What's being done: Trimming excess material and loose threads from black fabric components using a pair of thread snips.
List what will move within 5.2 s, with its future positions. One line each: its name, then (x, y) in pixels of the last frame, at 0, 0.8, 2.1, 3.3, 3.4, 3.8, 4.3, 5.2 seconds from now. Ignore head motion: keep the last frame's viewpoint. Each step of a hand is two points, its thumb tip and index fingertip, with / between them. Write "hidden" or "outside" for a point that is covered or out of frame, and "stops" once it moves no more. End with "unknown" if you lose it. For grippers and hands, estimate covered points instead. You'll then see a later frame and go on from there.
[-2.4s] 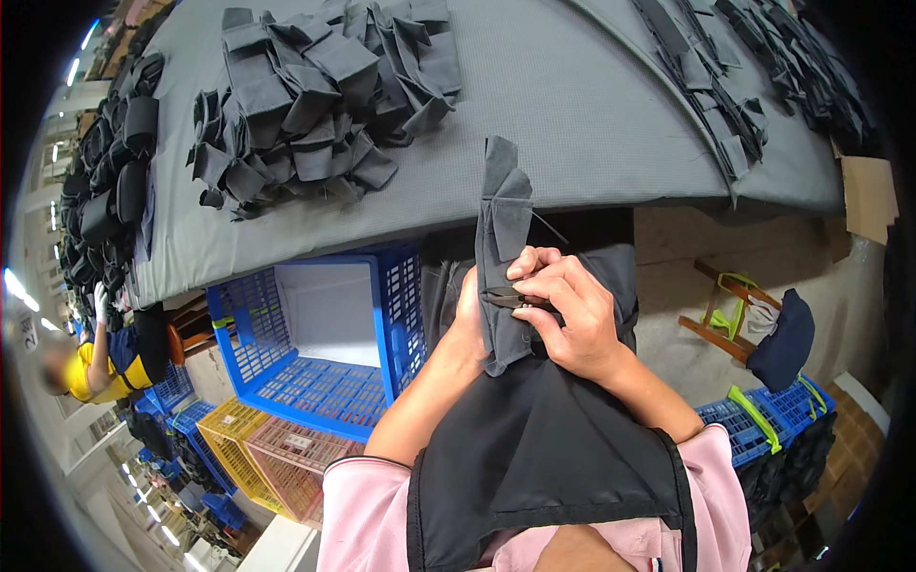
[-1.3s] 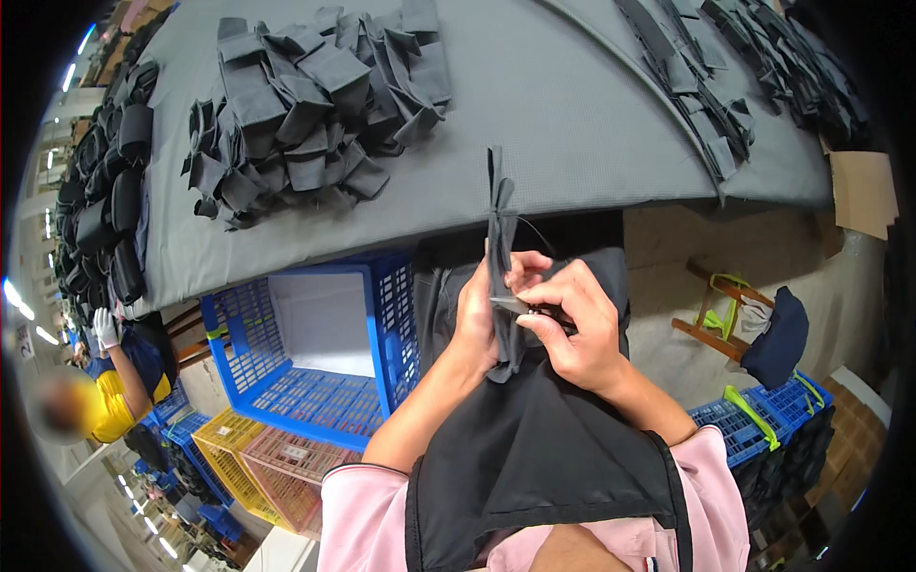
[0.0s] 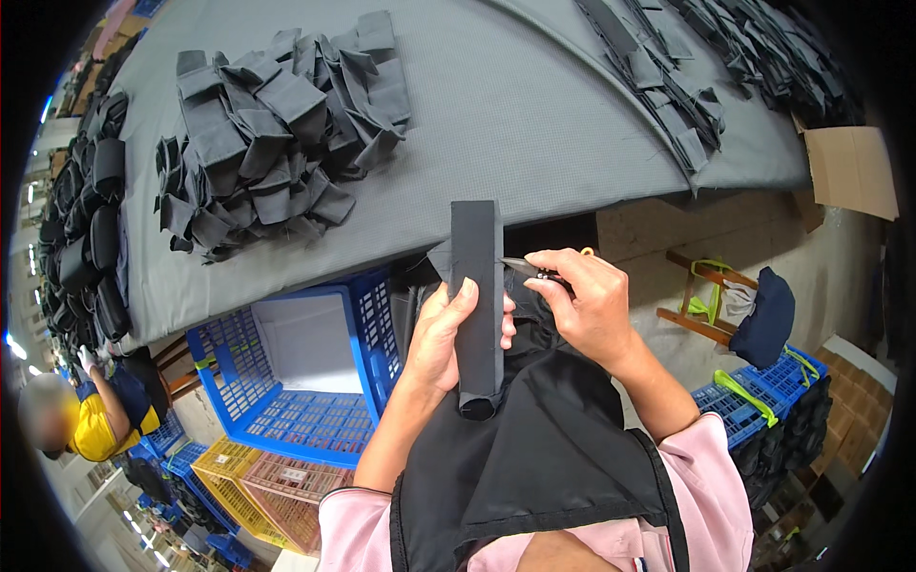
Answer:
dark gray sewn fabric strip: (477, 303) (491, 309) (505, 308) (470, 242) (495, 237) (517, 269) (486, 284) (489, 277)
thread snips: (535, 272) (507, 274) (564, 228) (562, 241) (588, 236) (566, 208) (556, 274) (522, 269)
left hand: (467, 277)/(493, 286) (497, 288)/(510, 288) (498, 256)/(531, 225) (488, 272)/(491, 219) (505, 262)/(507, 216) (512, 327)/(493, 236) (498, 270)/(496, 254) (504, 282)/(475, 234)
right hand: (534, 279)/(538, 258) (524, 285)/(519, 264) (556, 232)/(558, 219) (555, 247)/(566, 226) (564, 248)/(580, 213) (526, 224)/(542, 216) (546, 281)/(558, 254) (522, 279)/(527, 254)

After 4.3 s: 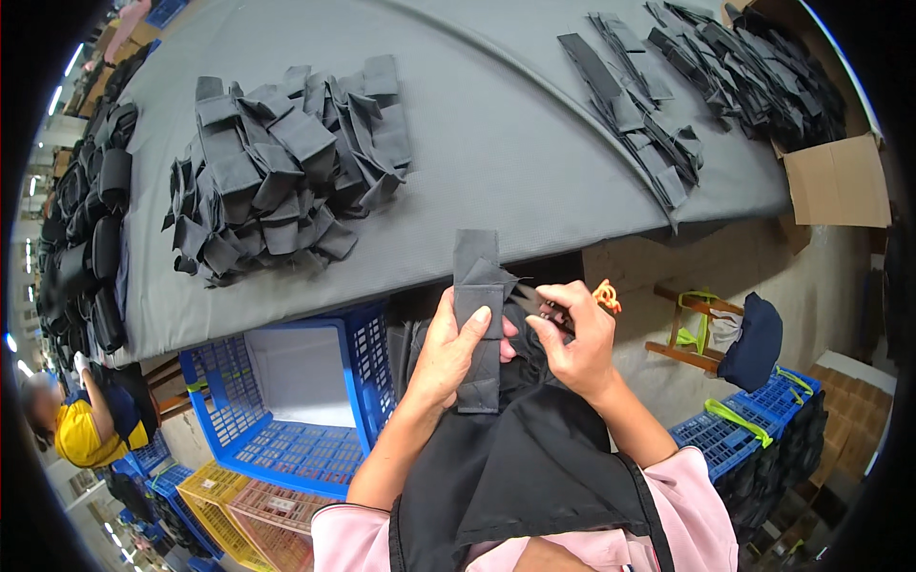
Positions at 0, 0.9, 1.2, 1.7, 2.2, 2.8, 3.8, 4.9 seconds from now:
thread snips: (542, 307) (512, 303) (501, 304) (518, 301) (516, 340) (515, 329) (518, 325) (505, 332)
left hand: (490, 305)/(488, 290) (495, 316)/(469, 271) (501, 320)/(472, 270) (504, 323)/(477, 274) (496, 319)/(487, 313) (491, 334)/(494, 328) (482, 321)/(485, 304) (464, 311)/(471, 293)
right hand: (534, 315)/(545, 289) (512, 312)/(516, 289) (509, 315)/(508, 294) (508, 308)/(518, 291) (510, 339)/(511, 327) (516, 339)/(519, 315) (519, 334)/(524, 318) (516, 339)/(517, 321)

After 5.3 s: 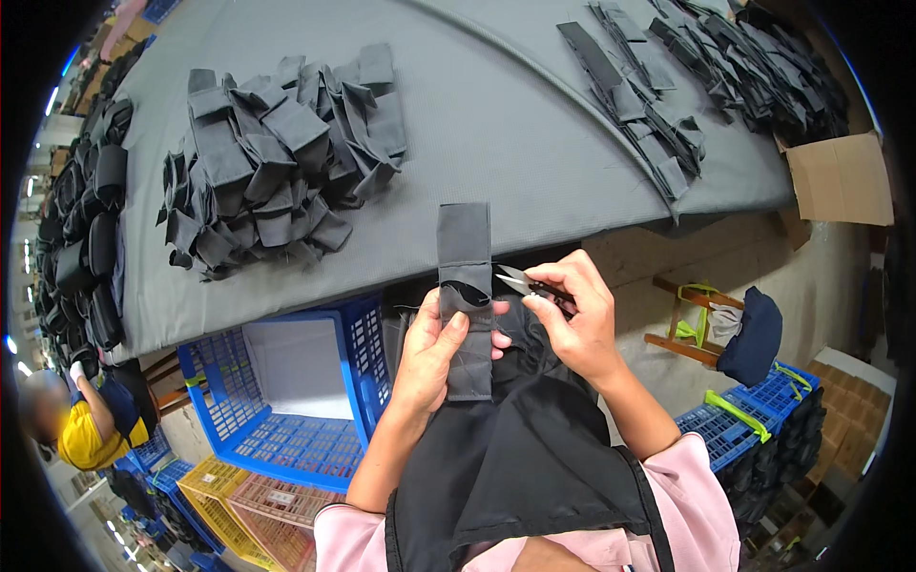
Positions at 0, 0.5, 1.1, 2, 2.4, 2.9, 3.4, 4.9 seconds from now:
dark gray sewn fabric strip: (467, 300) (475, 308) (485, 303) (491, 311) (494, 314) (476, 309) (431, 278) (427, 277)
thread snips: (534, 287) (523, 284) (504, 290) (509, 294) (508, 292) (495, 272) (500, 359) (514, 362)
left hand: (465, 308)/(473, 288) (473, 312)/(484, 294) (484, 321)/(470, 276) (490, 327)/(482, 284) (494, 335)/(484, 291) (473, 309)/(472, 275) (413, 270)/(425, 249) (403, 263)/(421, 250)
right hand: (532, 295)/(539, 273) (524, 292)/(531, 273) (517, 300)/(513, 278) (523, 305)/(519, 285) (522, 307)/(516, 284) (507, 282)/(507, 266) (506, 371)/(502, 352) (508, 371)/(508, 352)

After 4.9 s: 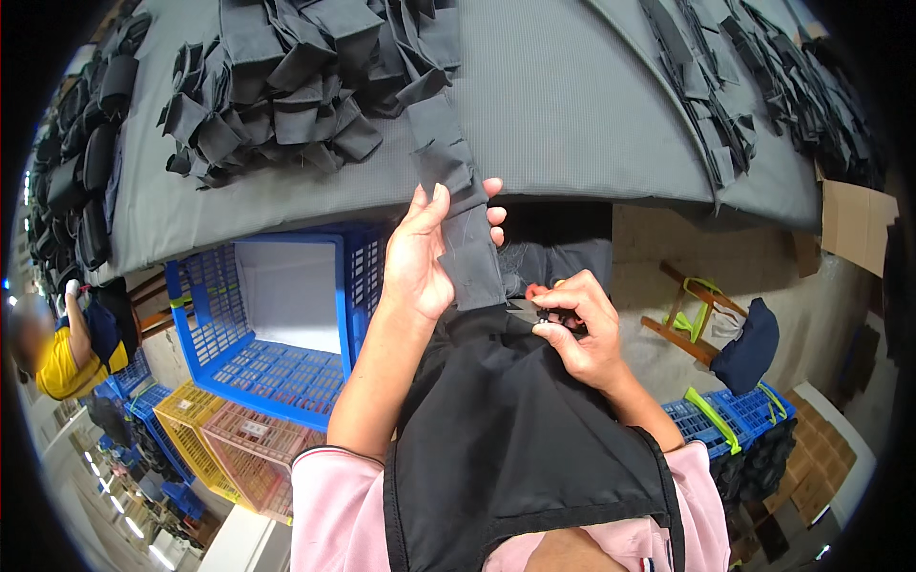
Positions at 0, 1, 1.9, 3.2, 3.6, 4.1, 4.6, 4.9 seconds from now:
dark gray sewn fabric strip: (461, 204) (465, 197) (475, 197) (495, 206) (496, 207) (499, 210) (506, 239) (520, 261)
thread snips: (544, 315) (524, 313) (557, 297) (545, 280) (553, 292) (515, 286) (562, 264) (585, 216)
left hand: (437, 184)/(458, 174) (449, 185)/(459, 167) (461, 187)/(472, 171) (487, 187)/(492, 179) (487, 188)/(492, 181) (487, 195)/(500, 187) (500, 245)/(502, 198) (519, 281)/(501, 231)
right hand: (534, 324)/(540, 301) (524, 324)/(525, 303) (548, 315)/(552, 277) (549, 295)/(553, 270) (551, 301)/(562, 281) (525, 295)/(529, 282) (542, 277)/(548, 225) (552, 211)/(562, 211)

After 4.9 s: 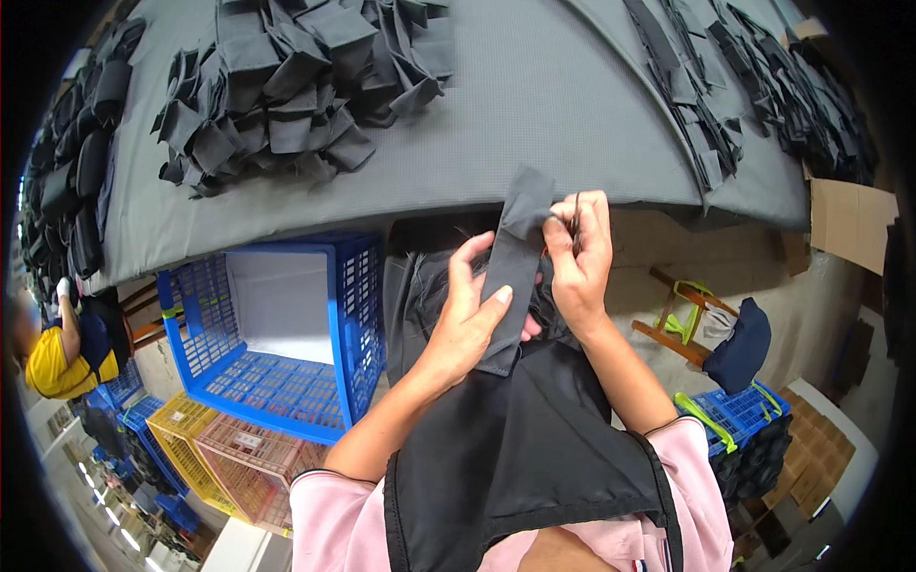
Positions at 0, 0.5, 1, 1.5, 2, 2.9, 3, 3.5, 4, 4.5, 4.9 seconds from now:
dark gray sewn fabric strip: (512, 269) (520, 297) (508, 300) (506, 301) (506, 298) (485, 270) (489, 268) (519, 254) (503, 261) stops
thread snips: (575, 223) (528, 208) (566, 293) (562, 293) (563, 298) (576, 308) (547, 368) (586, 287) (570, 266) (555, 276) (550, 277)
left hand: (511, 288)/(493, 240) (541, 328)/(490, 306) (523, 336)/(509, 290) (518, 362)/(505, 286) (521, 356)/(507, 287) (462, 210)/(483, 212) (464, 197)/(482, 216) (473, 221)/(479, 188) (504, 279)/(490, 276) (507, 279)/(505, 273) (510, 282)/(502, 278)
right hand: (543, 218)/(553, 218) (513, 223)/(503, 228) (561, 302)/(569, 281) (562, 304)/(568, 287) (560, 306)/(572, 289) (547, 317)/(559, 287) (531, 361)/(527, 327) (547, 288)/(550, 293) (551, 273)/(562, 254) (556, 289)/(573, 265) (551, 290)/(565, 269)

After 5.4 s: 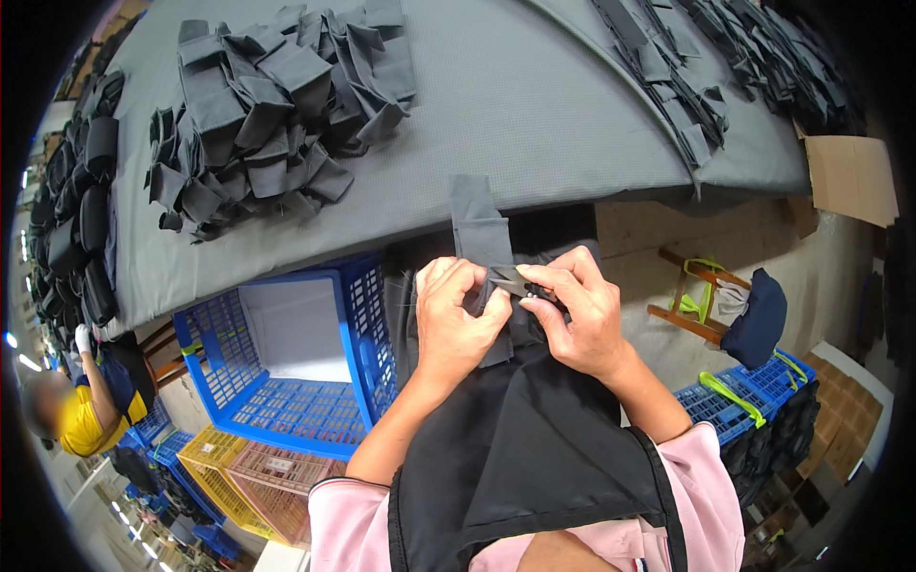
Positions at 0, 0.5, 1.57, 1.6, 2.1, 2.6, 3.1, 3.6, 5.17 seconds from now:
dark gray sewn fabric strip: (485, 262) (485, 260) (506, 298) (500, 298) (487, 291) stops
thread snips: (522, 286) (516, 287) (525, 237) (523, 234) (544, 309) (534, 312) (536, 314) (539, 316) (551, 309)
left hand: (499, 292)/(480, 288) (499, 295)/(483, 292) (497, 281)/(505, 286) (493, 274)/(505, 276) (476, 258)/(479, 257) (481, 262)/(478, 266) (484, 265)/(479, 268) (486, 268)/(481, 271) (479, 262)/(479, 266)
right hand: (529, 299)/(527, 268) (524, 298)/(524, 269) (509, 249)/(528, 267) (507, 250)/(524, 267) (536, 321)/(542, 295) (532, 327)/(540, 298) (535, 326)/(542, 302) (534, 330)/(544, 303) (547, 318)/(556, 300)

